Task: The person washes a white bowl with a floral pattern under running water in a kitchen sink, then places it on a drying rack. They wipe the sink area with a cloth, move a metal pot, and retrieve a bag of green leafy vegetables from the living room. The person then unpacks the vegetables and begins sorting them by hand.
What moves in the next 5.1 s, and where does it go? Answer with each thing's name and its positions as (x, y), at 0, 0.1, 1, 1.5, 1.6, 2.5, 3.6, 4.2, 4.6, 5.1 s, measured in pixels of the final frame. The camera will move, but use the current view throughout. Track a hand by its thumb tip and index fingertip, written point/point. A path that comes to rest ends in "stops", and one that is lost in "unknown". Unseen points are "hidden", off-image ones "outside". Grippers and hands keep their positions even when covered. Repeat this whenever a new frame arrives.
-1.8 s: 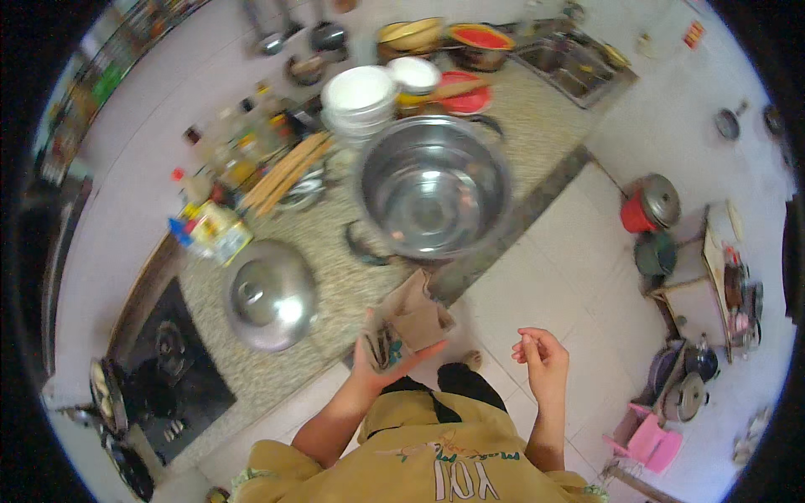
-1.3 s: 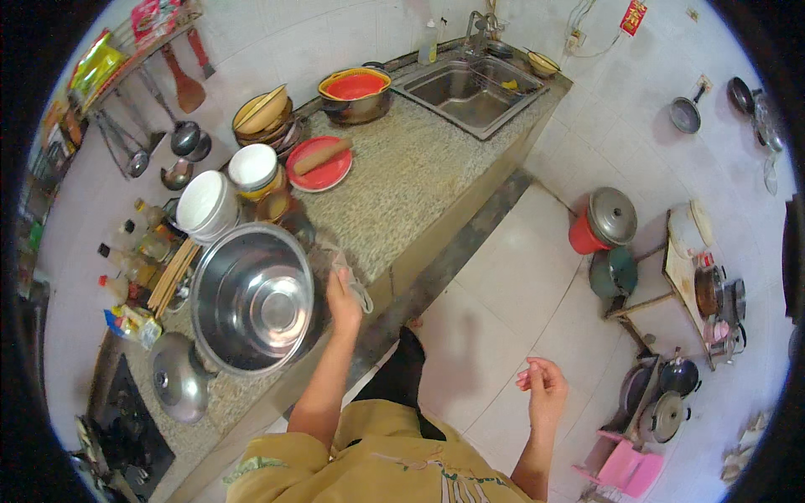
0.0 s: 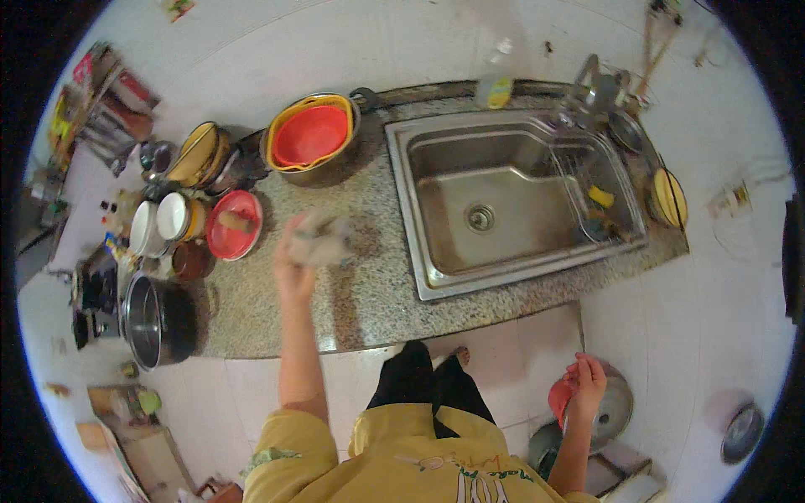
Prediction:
beige cleaning cloth: (322, 239) (262, 266) (351, 206) (303, 293) (328, 280) (580, 241) (416, 295) (382, 171) (383, 149) (310, 317)
left hand: (288, 236)/(296, 216) (236, 273)/(243, 249) (331, 207)/(328, 183) (329, 325)/(322, 294) (354, 318)/(353, 284) (591, 256)/(587, 226) (446, 320)/(419, 294) (412, 180)/(397, 160) (398, 158)/(390, 138) (322, 333)/(308, 312)
right hand: (584, 360)/(579, 356) (578, 333)/(573, 331) (583, 255)/(578, 254) (554, 240)/(548, 242) (559, 242)/(554, 243) (638, 282)/(631, 281) (606, 264)/(600, 264) (602, 271)/(598, 272) (605, 306)/(601, 307) (560, 249)/(556, 250)

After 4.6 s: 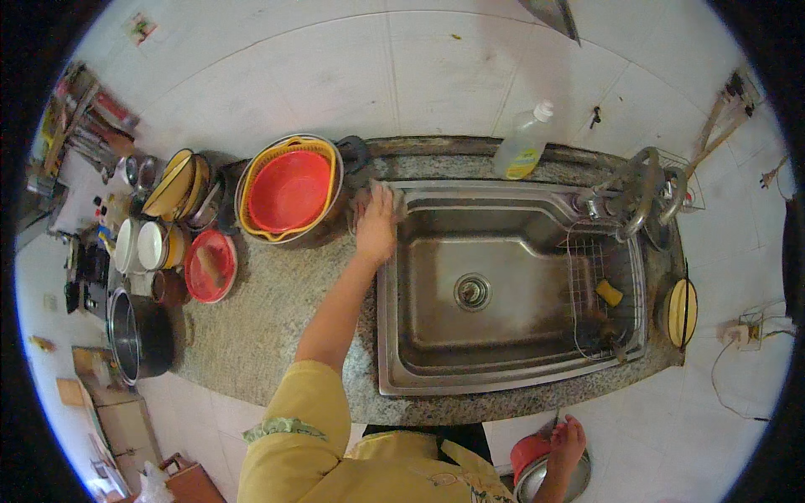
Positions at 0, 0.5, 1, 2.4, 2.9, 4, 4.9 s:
beige cleaning cloth: (377, 205) (277, 370) (364, 346) (363, 207) (468, 194) (520, 241) (576, 306)
left hand: (392, 219)/(387, 193) (287, 386)/(276, 364) (396, 366)/(394, 342) (383, 211)/(373, 189) (489, 184)/(490, 179) (499, 211)/(518, 213) (577, 275)/(556, 278)
right hand: (573, 421)/(570, 418) (543, 364)/(538, 362) (541, 350)/(537, 348) (538, 384)/(533, 382) (560, 429)/(555, 426) (562, 424)/(556, 420) (582, 442)/(577, 438)

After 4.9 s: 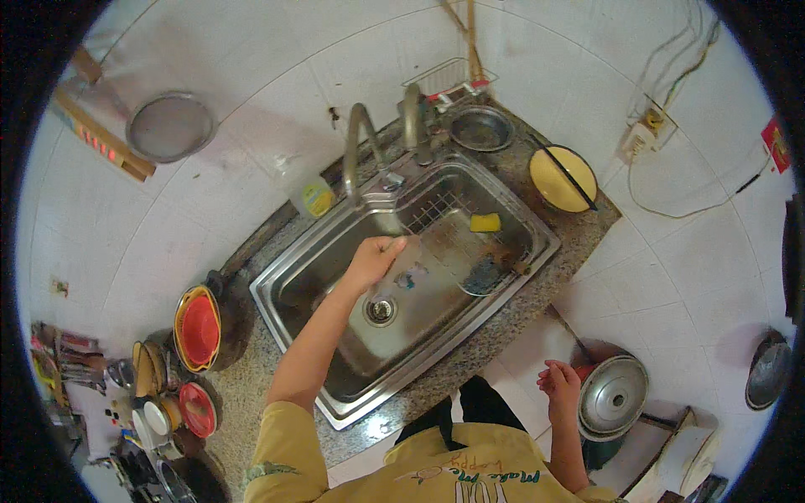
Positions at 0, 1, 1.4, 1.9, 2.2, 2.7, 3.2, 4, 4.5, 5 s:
beige cleaning cloth: (430, 267) (464, 249) (473, 259) hidden hidden hidden hidden hidden hidden hidden
left hand: (405, 244)/(395, 259) (423, 245)/(416, 229) (426, 228)/(426, 227) (571, 450)/(585, 449) outside outside outside outside outside outside
right hand: (554, 366)/(548, 364) (568, 443)/(563, 439) (557, 479)/(553, 474) outside outside outside outside outside unknown

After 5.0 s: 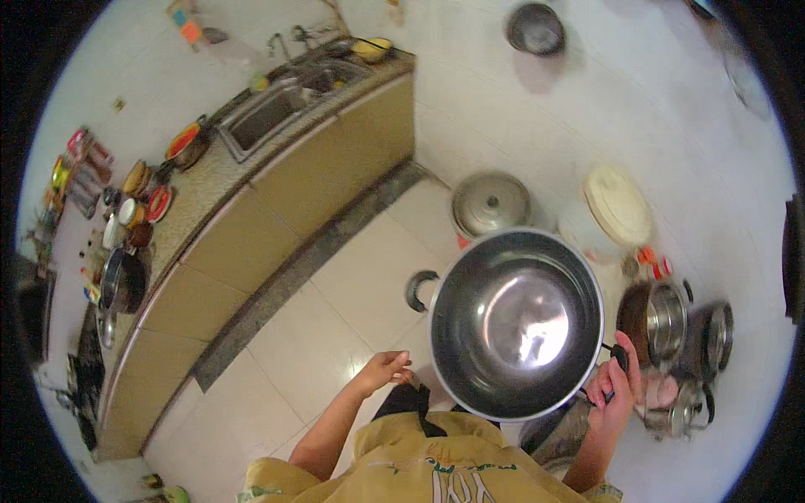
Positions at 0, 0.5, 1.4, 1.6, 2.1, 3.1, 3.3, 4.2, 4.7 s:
black two-handled wok pot: (516, 324) (313, 183) (232, 157) (227, 155) (225, 156) hidden hidden hidden hidden
left hand: (407, 355)/(411, 358) (293, 262)/(296, 261) (224, 197)/(228, 200) (223, 193)/(226, 196) (226, 200)/(229, 209) outside unknown
right hand: (614, 362)/(620, 336) (394, 133)/(390, 124) (269, 108)/(267, 111) (263, 108)/(261, 111) (263, 95)/(265, 96) (239, 368)/(239, 383) (233, 416)/(234, 424) outside unknown

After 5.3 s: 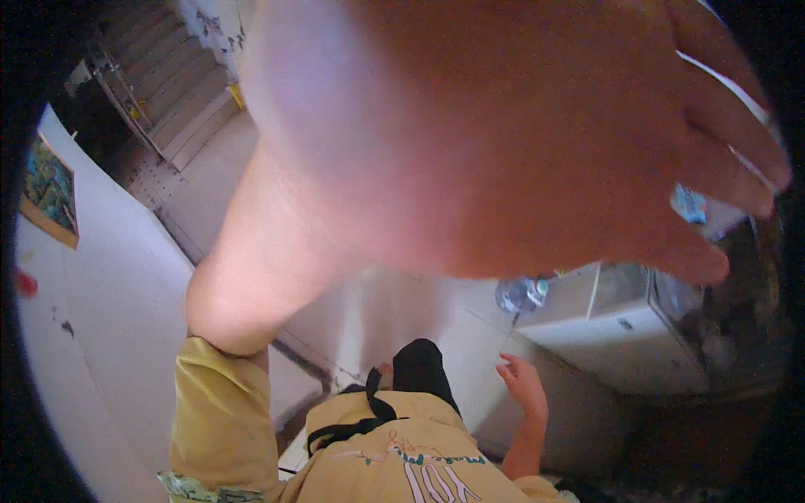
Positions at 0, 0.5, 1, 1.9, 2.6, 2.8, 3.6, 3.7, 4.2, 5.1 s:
right hand: (495, 364)/(499, 352) (446, 134)/(446, 128) (429, 58)/(430, 59) (506, 25)/(509, 28) (573, 58)/(576, 63) (588, 68)/(588, 71) (537, 80)/(534, 81) (539, 85)/(537, 85) (587, 75)/(585, 77) (547, 27)/(546, 29)

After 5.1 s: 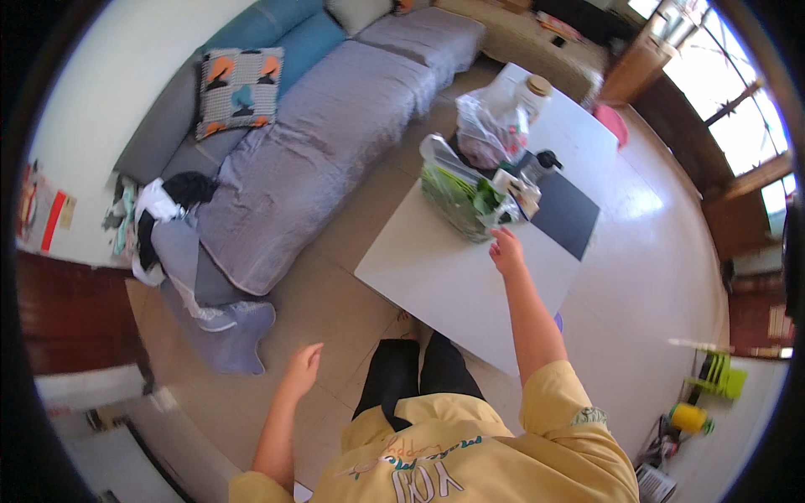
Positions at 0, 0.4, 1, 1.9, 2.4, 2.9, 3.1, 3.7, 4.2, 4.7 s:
plastic bag of leafy greens: (463, 195) (438, 192) (246, 397) (176, 484) (157, 500) outside outside outside outside outside
left hand: (317, 358)/(321, 349) (336, 435)/(335, 429) (295, 487)/(288, 481) outside outside outside outside outside outside outside
right hand: (494, 228)/(497, 225) (451, 188)/(459, 198) (224, 367)/(228, 371) (146, 480)/(149, 481) (134, 487)/(135, 484) outside outside outside unknown

